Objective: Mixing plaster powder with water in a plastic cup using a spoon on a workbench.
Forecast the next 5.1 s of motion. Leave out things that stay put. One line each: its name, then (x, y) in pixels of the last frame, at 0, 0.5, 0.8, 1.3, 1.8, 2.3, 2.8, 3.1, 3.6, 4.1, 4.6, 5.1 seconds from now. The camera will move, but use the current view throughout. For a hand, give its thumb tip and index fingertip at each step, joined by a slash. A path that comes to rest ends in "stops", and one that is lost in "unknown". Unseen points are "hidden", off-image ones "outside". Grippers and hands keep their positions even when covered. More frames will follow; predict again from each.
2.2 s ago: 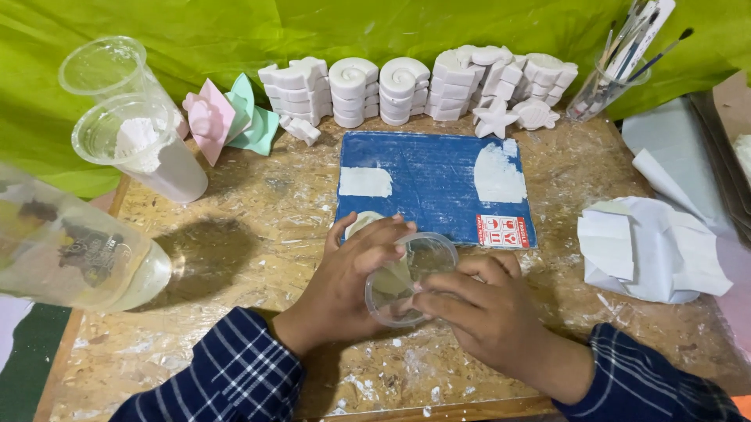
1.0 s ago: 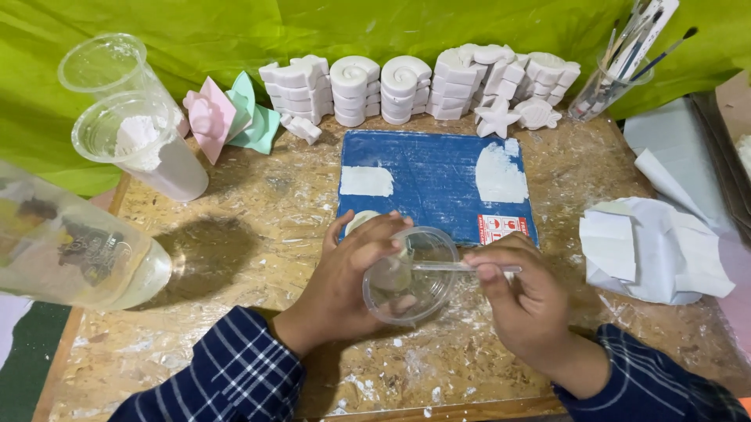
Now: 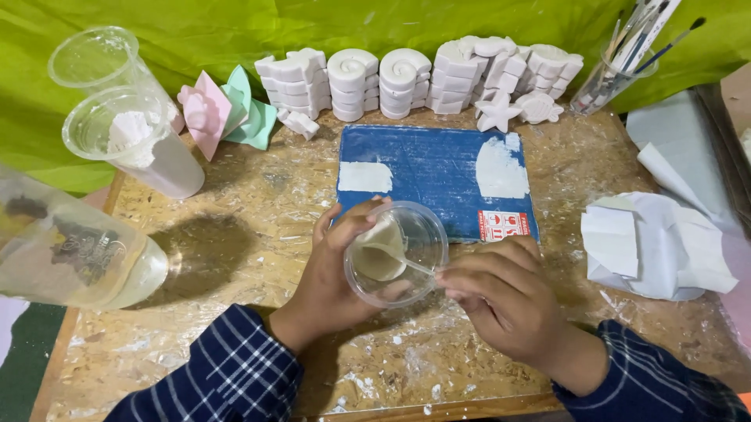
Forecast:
clear plastic mixing cup: (393, 252) (394, 253) (403, 267) (405, 270) (405, 274) (403, 273) (407, 278) (407, 277) (401, 273) (234, 210) (234, 191) (239, 189)
clear plastic spoon: (411, 263) (414, 277) (424, 264) (417, 287) (409, 270) (414, 277) (415, 285) (426, 274) (414, 271) (324, 226) (230, 180) (234, 175)
translucent powder-coated plastic spoon: hidden hidden hidden hidden hidden hidden hidden hidden hidden (137, 109) (113, 93) (130, 98)
left hand: (407, 294)/(377, 223) (408, 296)/(378, 224) (417, 304)/(397, 238) (420, 319)/(398, 244) (419, 317)/(400, 250) (417, 317)/(398, 247) (421, 311)/(407, 256) (419, 309)/(406, 254) (413, 307)/(395, 248) (283, 230)/(175, 194) (290, 205)/(181, 183) (289, 202)/(184, 176)
right hand: (450, 284)/(441, 284) (448, 303)/(446, 300) (445, 292)/(437, 283) (449, 302)/(437, 310) (428, 297)/(412, 295) (438, 296)/(419, 294) (444, 296)/(424, 296) (450, 294)/(436, 280) (456, 284)/(432, 287) (303, 112)/(301, 83) (100, 62)/(112, 73) (137, 65)/(141, 80)

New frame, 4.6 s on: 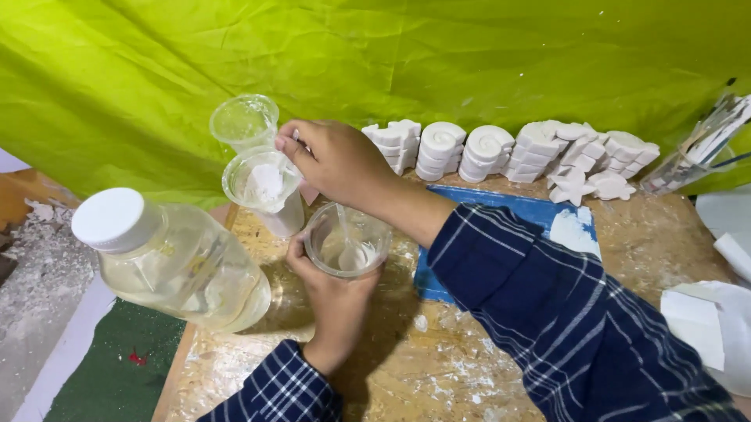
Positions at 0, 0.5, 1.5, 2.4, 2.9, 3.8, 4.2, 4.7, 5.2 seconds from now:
clear plastic mixing cup: (347, 240) (354, 240) (348, 236) (349, 236) (349, 238) (342, 236) (345, 237) (392, 274) (458, 305)
clear plastic spoon: (345, 231) (351, 228) (348, 217) (349, 215) (348, 224) (342, 203) (345, 217) (407, 252) (485, 313)
translucent powder-coated plastic spoon: (283, 162) (285, 162) (352, 144) (319, 140) (289, 158) (371, 215) (298, 148) (292, 147) (292, 147)
left hand: (391, 257)/(307, 230) (392, 255)/(313, 225) (388, 253)/(307, 224) (385, 259)/(308, 222) (388, 254)/(307, 223) (378, 253)/(304, 221) (380, 256)/(306, 223) (420, 295)/(355, 252) (473, 328)/(427, 281)
right hand: (282, 141)/(278, 144) (296, 139)/(290, 147) (413, 99)/(392, 114) (360, 105)/(350, 115) (296, 142)/(289, 151) (398, 207)/(390, 208) (311, 128)/(304, 135) (411, 246)/(409, 176) (491, 349)/(488, 311)

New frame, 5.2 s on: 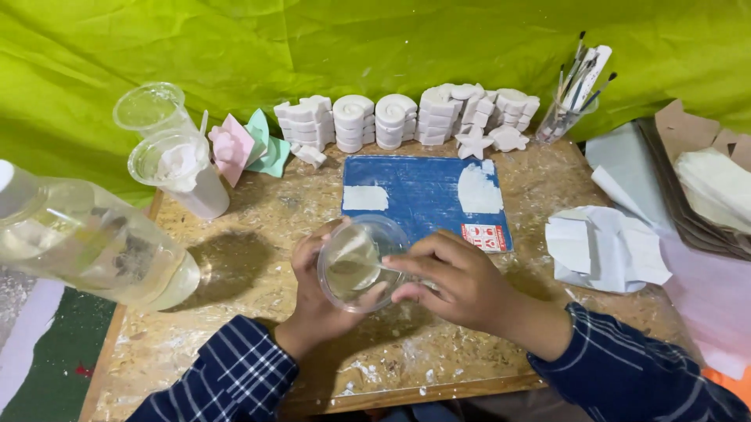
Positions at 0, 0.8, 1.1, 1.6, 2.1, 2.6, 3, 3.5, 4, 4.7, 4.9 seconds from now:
clear plastic mixing cup: (363, 263) (404, 259) (405, 260) (408, 263) (408, 266) stops
clear plastic spoon: (383, 265) (431, 261) (413, 267) (406, 278) (414, 282) (409, 272) (410, 278) (411, 268) (409, 283) (412, 273) (416, 288)
left hand: (383, 283)/(327, 242) (421, 285)/(377, 237) (421, 287)/(382, 238) (424, 303)/(387, 242) (421, 295)/(389, 246) stops
right hand: (392, 296)/(383, 262) (448, 273)/(442, 264) (429, 286)/(430, 276) (416, 294)/(417, 284) (423, 293)/(427, 291) (425, 289)/(415, 284) (428, 285)/(419, 284) (429, 282)/(415, 281) (425, 303)/(427, 295) (425, 288)/(424, 279) (436, 307)/(433, 300)

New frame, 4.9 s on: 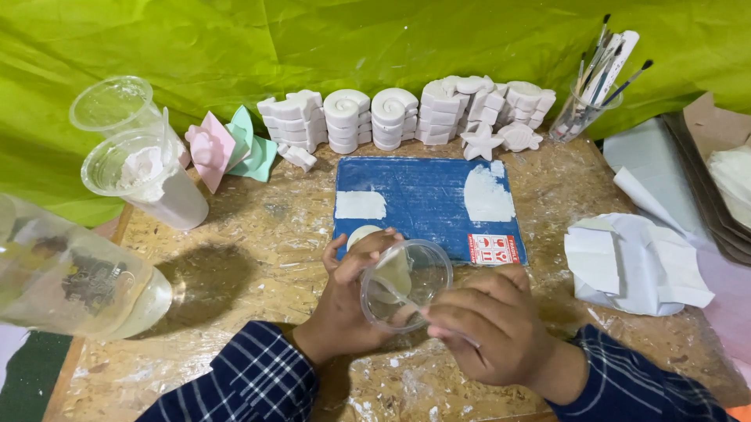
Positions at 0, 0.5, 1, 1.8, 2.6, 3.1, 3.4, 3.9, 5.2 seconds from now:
clear plastic spoon: (410, 302) (401, 297) (403, 287) (409, 278) (410, 284) (407, 274) (404, 284) (408, 284) (402, 285)
right hand: (433, 325)/(429, 317) (414, 313)/(417, 308) (421, 303)/(409, 297) (433, 293)/(417, 295) (421, 303)/(418, 300) (414, 295)/(411, 294) (422, 307)/(409, 304) (424, 300)/(420, 286) (416, 297)/(413, 293)

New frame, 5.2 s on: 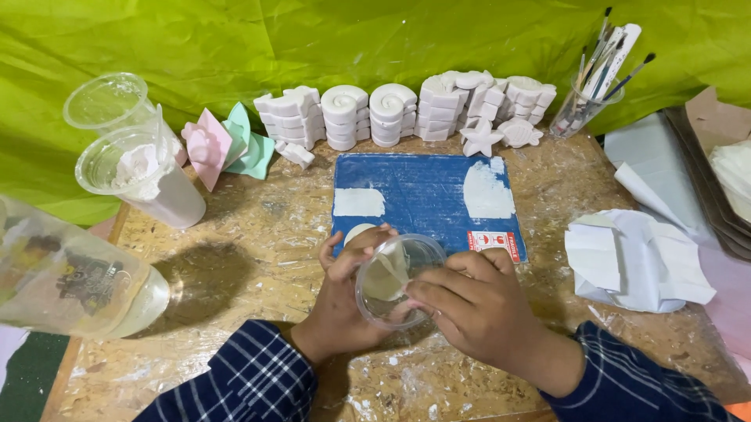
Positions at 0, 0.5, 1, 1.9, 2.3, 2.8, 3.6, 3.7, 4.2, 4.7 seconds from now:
clear plastic spoon: (400, 282) (419, 283) (417, 285) (409, 285) (421, 293) (405, 286) (413, 293) (410, 277) (414, 278) (408, 279)
right hand: (414, 295)/(411, 291) (426, 296)/(426, 282) (415, 293)/(422, 285) (421, 303)/(414, 293) (438, 309)/(437, 300) (436, 294)/(416, 295) (427, 302)/(426, 301) (420, 288)/(418, 284) (439, 286)/(428, 293) (425, 292)/(412, 296)

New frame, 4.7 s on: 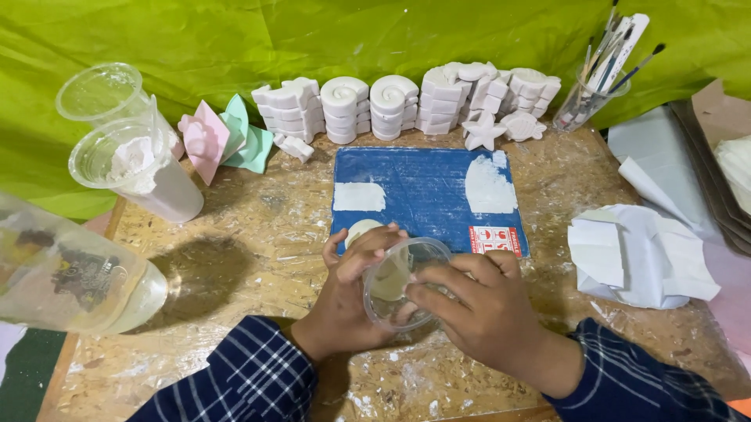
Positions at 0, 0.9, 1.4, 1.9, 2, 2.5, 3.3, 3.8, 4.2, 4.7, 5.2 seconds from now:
clear plastic spoon: (410, 275) (408, 274) (402, 287) (404, 296) (405, 296) (435, 257) (409, 278) (412, 276) (404, 285) (407, 274) (407, 279)
left hand: (418, 315)/(387, 259) (417, 312)/(387, 259) (419, 317)/(389, 260) (416, 308)/(388, 257) (417, 309)/(387, 257) (415, 304)/(377, 254) (413, 298)/(371, 248) (413, 298)/(370, 250) (415, 298)/(372, 249) (418, 312)/(386, 258) (419, 316)/(392, 261)
right hand: (427, 289)/(414, 292) (415, 298)/(413, 291) (425, 306)/(408, 302) (404, 305)/(404, 293) (404, 304)/(404, 291) (463, 254)/(454, 248) (431, 294)/(427, 287) (437, 293)/(435, 292) (425, 298)/(419, 297) (424, 284)/(414, 286) (424, 296)/(416, 290)

